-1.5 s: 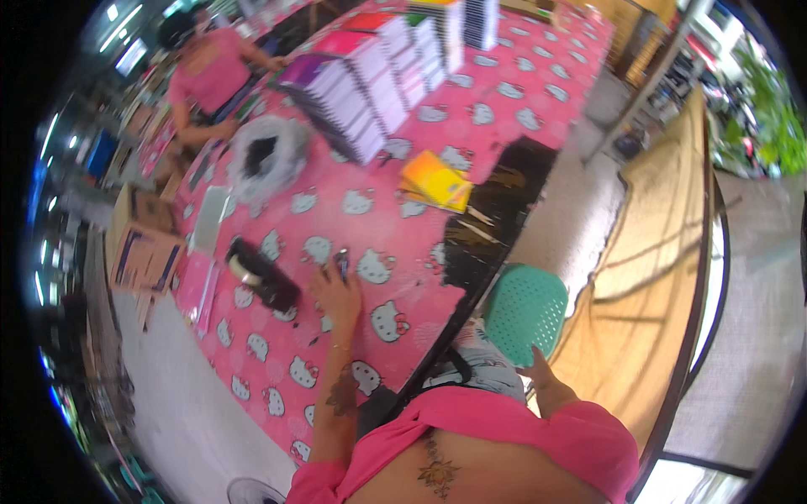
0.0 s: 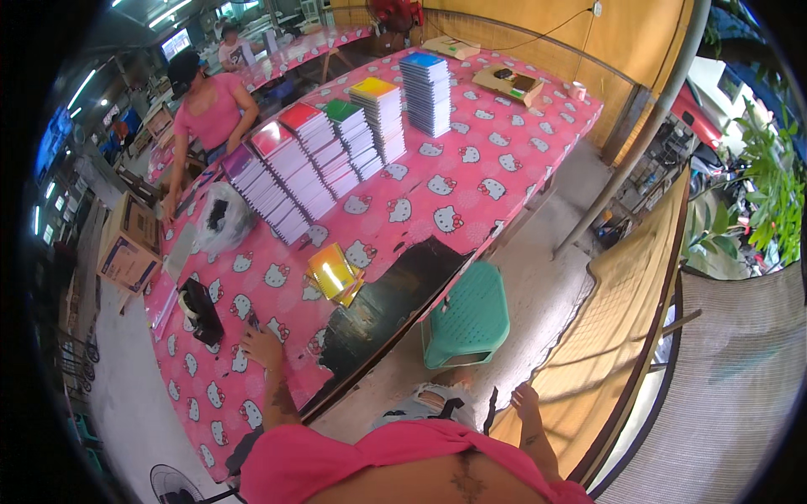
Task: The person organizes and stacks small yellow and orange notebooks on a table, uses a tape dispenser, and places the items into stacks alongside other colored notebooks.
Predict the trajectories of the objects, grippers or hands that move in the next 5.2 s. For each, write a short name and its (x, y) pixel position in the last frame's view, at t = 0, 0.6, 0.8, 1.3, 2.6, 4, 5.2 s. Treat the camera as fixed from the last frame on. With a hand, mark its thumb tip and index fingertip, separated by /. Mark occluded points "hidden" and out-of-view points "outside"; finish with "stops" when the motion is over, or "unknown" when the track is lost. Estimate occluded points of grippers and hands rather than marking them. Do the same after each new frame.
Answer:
blue-handled pliers: (253, 323) (254, 321) (252, 323) (255, 326) (409, 244) (408, 240) (307, 288)
tall stack of blue notebooks: (426, 94) (426, 94) (426, 94) (426, 94) (420, 96) (407, 82) (402, 92)
left hand: (261, 325)/(246, 327) (259, 326)/(243, 325) (260, 325)/(244, 324) (261, 329)/(244, 327) (415, 247)/(395, 243) (416, 244)/(396, 240) (314, 282)/(298, 294)
right hand: (524, 384)/(521, 383) (527, 419)/(522, 418) (533, 388)/(528, 387) (521, 213)/(514, 210) (436, 114)/(424, 120) (405, 93)/(398, 69) (430, 238)/(417, 228)

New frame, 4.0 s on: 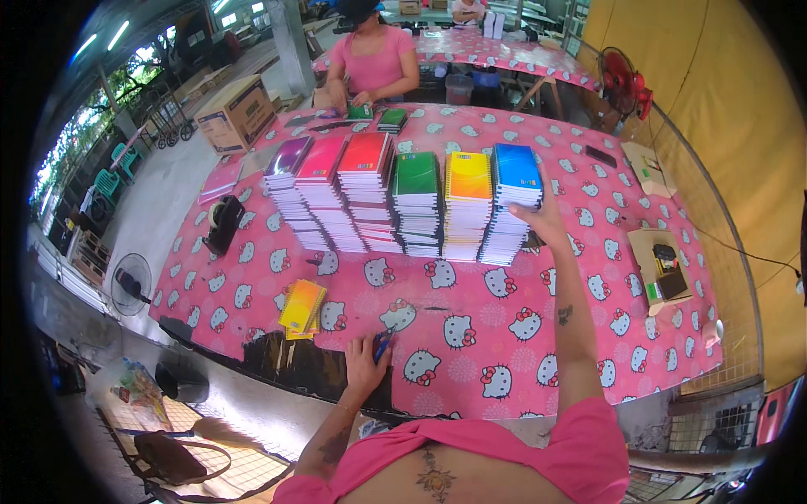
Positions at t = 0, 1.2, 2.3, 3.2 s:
blue-handled pliers: (381, 345) (274, 300) (251, 307) (251, 307)
small bunch of yellow-orange notebooks: (303, 307) (303, 307) (337, 322) (472, 168)
left hand: (388, 352)/(374, 334) (282, 300)/(268, 295) (339, 339)/(334, 311) (471, 161)/(468, 161)
right hand: (514, 206)/(538, 166) (403, 360)/(403, 341) (342, 335)/(359, 309) (523, 177)/(538, 165)

